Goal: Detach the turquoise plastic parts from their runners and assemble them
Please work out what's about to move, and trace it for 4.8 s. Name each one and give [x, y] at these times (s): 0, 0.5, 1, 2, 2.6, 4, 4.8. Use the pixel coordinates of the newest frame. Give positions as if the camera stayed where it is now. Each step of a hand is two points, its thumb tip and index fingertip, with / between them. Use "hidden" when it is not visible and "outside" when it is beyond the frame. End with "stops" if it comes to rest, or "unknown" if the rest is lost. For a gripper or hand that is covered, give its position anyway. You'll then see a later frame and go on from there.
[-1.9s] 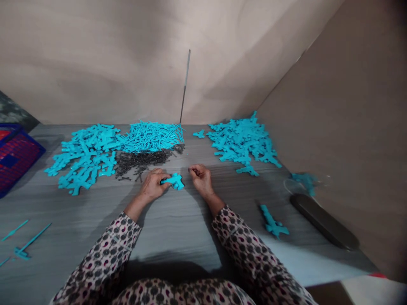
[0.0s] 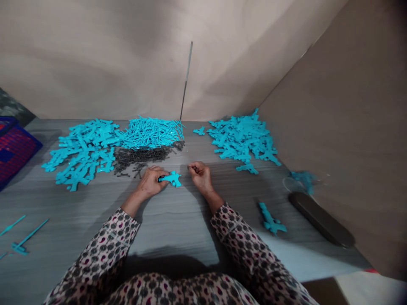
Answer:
right hand: [189, 167]/[188, 170] [189, 167]/[188, 170] [189, 167]/[188, 171] [178, 176]/[174, 175] [179, 176]/[176, 179] [175, 183]/[173, 185] [175, 183]/[174, 191]

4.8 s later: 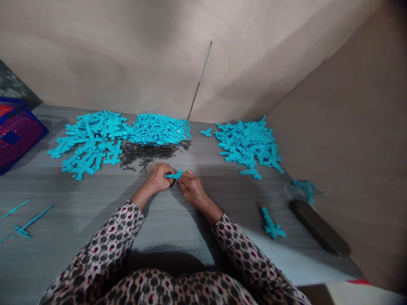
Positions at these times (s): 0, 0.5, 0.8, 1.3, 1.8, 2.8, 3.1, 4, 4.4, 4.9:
right hand: [180, 180]/[178, 188] [180, 181]/[178, 187] [181, 181]/[177, 184] [180, 181]/[177, 185] [180, 180]/[178, 188] [180, 180]/[180, 189] [181, 181]/[177, 187] [187, 172]/[182, 173] [181, 172]/[181, 179] [181, 175]/[175, 175]

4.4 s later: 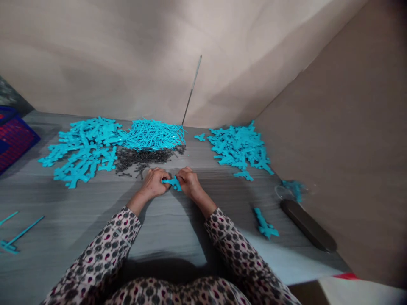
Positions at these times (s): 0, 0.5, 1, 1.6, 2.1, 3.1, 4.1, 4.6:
right hand: [177, 176]/[177, 183] [177, 180]/[172, 180] [175, 181]/[171, 187] [172, 183]/[168, 185] [171, 183]/[168, 186] [170, 184]/[168, 187] [177, 182]/[175, 184] [178, 189]/[176, 193]

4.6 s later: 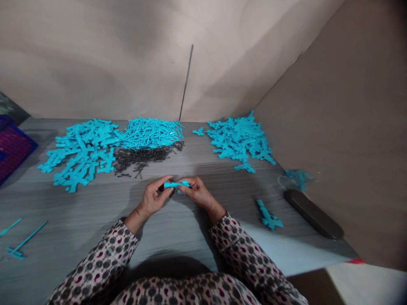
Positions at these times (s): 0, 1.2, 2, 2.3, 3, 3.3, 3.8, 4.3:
turquoise plastic toy piece: [176, 185] [174, 189] [173, 192] [173, 195] [176, 187] [177, 189] [178, 195] [180, 194]
left hand: [171, 188]/[174, 180] [172, 185]/[166, 195] [172, 179]/[169, 197] [175, 184]/[167, 200] [173, 189]/[175, 186] [174, 190]/[174, 187] [179, 194]/[178, 197] [179, 191]/[175, 199]
right hand: [177, 187]/[176, 191] [174, 191]/[172, 194] [173, 190]/[172, 198] [175, 193]/[169, 199] [176, 190]/[175, 194] [181, 193]/[186, 196] [180, 195]/[182, 205] [183, 192]/[182, 204]

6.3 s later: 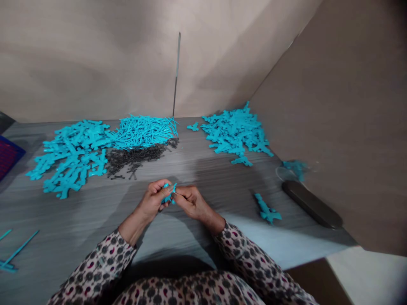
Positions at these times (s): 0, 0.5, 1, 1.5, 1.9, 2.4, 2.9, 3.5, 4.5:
left hand: [176, 186]/[171, 193] [173, 186]/[171, 188] [172, 188]/[172, 189] [172, 187]/[172, 188] [170, 188]/[172, 186] [172, 189]/[178, 188] [175, 185]/[177, 175] [170, 190]/[171, 189] [174, 194]/[173, 197]
right hand: [172, 194]/[180, 206] [171, 193]/[177, 202] [173, 195]/[175, 205] [172, 193]/[173, 203] [172, 191]/[176, 201] [175, 196]/[176, 205] [176, 180]/[177, 195] [186, 179]/[189, 185] [178, 196]/[178, 192]

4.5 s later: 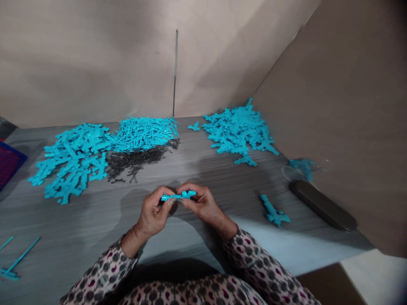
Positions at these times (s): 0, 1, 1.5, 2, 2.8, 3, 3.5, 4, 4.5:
left hand: [175, 198]/[174, 201] [173, 201]/[176, 201] [177, 197]/[170, 213] [172, 185]/[171, 209] [173, 185]/[169, 207] [173, 187]/[170, 211] [174, 187]/[172, 204] stops
right hand: [179, 201]/[179, 197] [182, 201]/[181, 196] [178, 204]/[180, 206] [171, 202]/[175, 207] [171, 201]/[174, 205] [173, 200]/[174, 201] [174, 196]/[175, 200] [171, 200]/[174, 207] [172, 199]/[175, 204]

